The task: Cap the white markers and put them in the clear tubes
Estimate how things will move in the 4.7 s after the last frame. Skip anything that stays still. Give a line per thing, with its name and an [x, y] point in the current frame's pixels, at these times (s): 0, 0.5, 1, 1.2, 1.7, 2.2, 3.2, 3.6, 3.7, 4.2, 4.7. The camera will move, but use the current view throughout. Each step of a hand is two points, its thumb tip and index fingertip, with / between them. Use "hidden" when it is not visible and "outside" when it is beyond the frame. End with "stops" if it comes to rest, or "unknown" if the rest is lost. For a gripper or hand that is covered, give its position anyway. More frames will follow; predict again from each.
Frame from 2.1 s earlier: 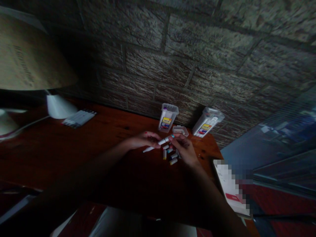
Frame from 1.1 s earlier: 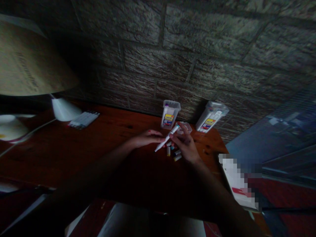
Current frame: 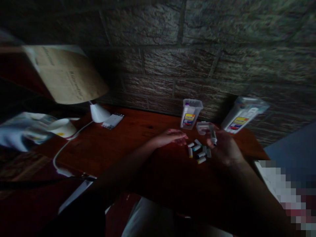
white marker with teal ends: [213, 135] [217, 142] [221, 142] [220, 142] [221, 141] [219, 143] [212, 144] [192, 146] [187, 144] [182, 141] [182, 134]
left hand: [186, 135]/[186, 138] [186, 134]/[186, 138] [186, 134]/[186, 138] [186, 134]/[186, 138] [186, 135]/[186, 138] [186, 135]/[186, 138] [187, 135]/[187, 139] [187, 135]/[187, 139] [187, 137]/[187, 139] [186, 137]/[186, 138] [183, 132]/[184, 130]
right hand: [212, 130]/[213, 125] [229, 120]/[225, 130] [236, 120]/[228, 135] [234, 121]/[228, 135] [235, 119]/[226, 133] [231, 120]/[223, 131] [214, 123]/[204, 128] [198, 133]/[195, 132] [195, 135]/[191, 132] [201, 130]/[198, 131] [198, 142]/[190, 136]

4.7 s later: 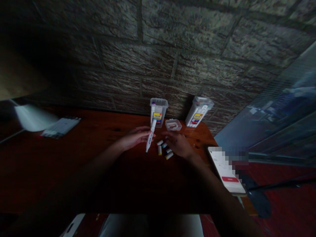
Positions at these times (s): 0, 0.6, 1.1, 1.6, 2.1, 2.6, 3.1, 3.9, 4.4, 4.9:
white marker with teal ends: [151, 136] [150, 134] [149, 133] [147, 126] [149, 129] [148, 128] [149, 129] [150, 128] [152, 129] [154, 133]
white cap with teal end: [164, 145] [166, 146] [168, 135] [172, 131] [163, 189] [175, 181] [167, 162] [174, 132] [170, 134] [170, 135]
white cap with yellow end: [169, 155] [169, 155] [175, 165] [178, 159] stops
left hand: [152, 134]/[153, 132] [151, 132]/[152, 128] [149, 130]/[148, 128] [144, 124]/[145, 122] [146, 126]/[147, 124] [147, 126]/[147, 125] [147, 126]/[147, 125] [146, 126]/[144, 124] [148, 129]/[146, 125] [151, 128]/[151, 129]
right hand: [167, 141]/[160, 137] [165, 149]/[161, 148] [167, 139]/[167, 137] [171, 136]/[171, 131] [168, 198]/[155, 190] [183, 194]/[175, 186] [169, 169]/[166, 161] [174, 127]/[176, 131] [169, 130]/[168, 135] [168, 131]/[168, 137]

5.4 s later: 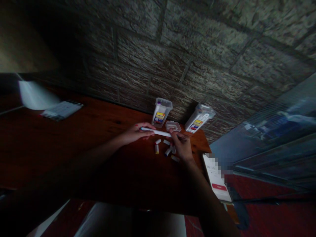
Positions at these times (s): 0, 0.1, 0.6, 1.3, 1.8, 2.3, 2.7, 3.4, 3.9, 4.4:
white marker with teal ends: [157, 132] [158, 133] [163, 132] [162, 132] [162, 137] [169, 134] [167, 135] [163, 135] [162, 141] [162, 139]
left hand: [155, 134]/[156, 130] [155, 134]/[156, 131] [156, 127]/[157, 129] [155, 132]/[155, 128] [156, 138]/[158, 134] [156, 132]/[156, 128] [156, 135]/[158, 128] [158, 136]/[157, 131] [158, 141]/[158, 139] [157, 141]/[158, 138]
right hand: [171, 130]/[168, 137] [170, 130]/[168, 137] [183, 126]/[170, 132] [176, 128]/[170, 140] [162, 141]/[160, 142] [168, 133]/[167, 140] [166, 135]/[164, 140] [164, 138]/[164, 144] [173, 130]/[165, 139] [179, 127]/[166, 136]

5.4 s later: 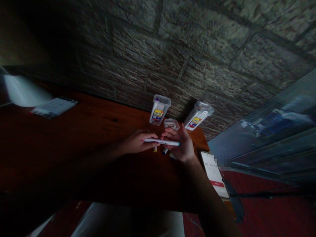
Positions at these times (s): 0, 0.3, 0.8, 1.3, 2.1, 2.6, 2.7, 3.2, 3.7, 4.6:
white marker with teal ends: [162, 142] [161, 142] [161, 141] [160, 142] [165, 148] [164, 151] [165, 150] [164, 151] [165, 151] [158, 133]
white cap with teal end: [176, 144] [174, 144] hidden hidden [179, 152] [176, 153] [177, 153] [176, 154] [176, 154] [170, 133]
left hand: [159, 145]/[160, 143] [158, 145]/[161, 142] [157, 144]/[159, 141] [158, 146]/[160, 142] [161, 153]/[164, 148] [161, 154]/[163, 151] [161, 154]/[163, 151] [161, 155]/[162, 150] [160, 156]/[161, 151] [154, 135]/[155, 131]
right hand: [181, 123]/[167, 130] [175, 125]/[166, 132] [174, 126]/[168, 135] [174, 126]/[166, 136] [188, 122]/[172, 131] [186, 123]/[171, 134] [186, 124]/[171, 135] [185, 125]/[174, 139] [184, 125]/[175, 141] [172, 127]/[169, 134]

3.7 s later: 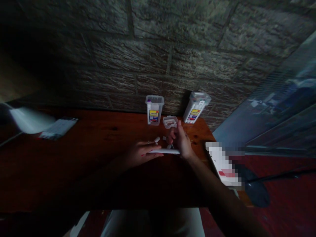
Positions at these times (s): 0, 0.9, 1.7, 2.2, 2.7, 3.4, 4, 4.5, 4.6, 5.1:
white marker with teal ends: [164, 151] [155, 134] [159, 130] [159, 129] [160, 130] [159, 130] [149, 130] [165, 125] [167, 125] [174, 91]
white cap with teal end: [176, 151] [167, 131] [173, 129] [172, 128] [173, 129] [172, 128] [158, 136] [162, 140] [161, 139] [161, 104]
left hand: [161, 156]/[162, 151] [152, 137]/[152, 132] [151, 133]/[152, 127] [151, 134]/[153, 130] [152, 135]/[153, 131] [151, 133]/[151, 127] [130, 115]/[146, 117] [134, 118]/[149, 127] [146, 126]/[149, 135] [148, 129]/[147, 137]
right hand: [179, 121]/[173, 139] [168, 126]/[167, 133] [175, 124]/[169, 126] stops

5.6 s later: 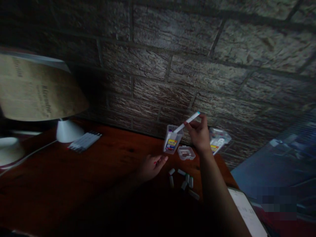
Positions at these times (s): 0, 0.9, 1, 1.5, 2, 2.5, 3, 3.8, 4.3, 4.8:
white marker with teal ends: [189, 131] [175, 134] hidden hidden hidden hidden hidden hidden hidden hidden

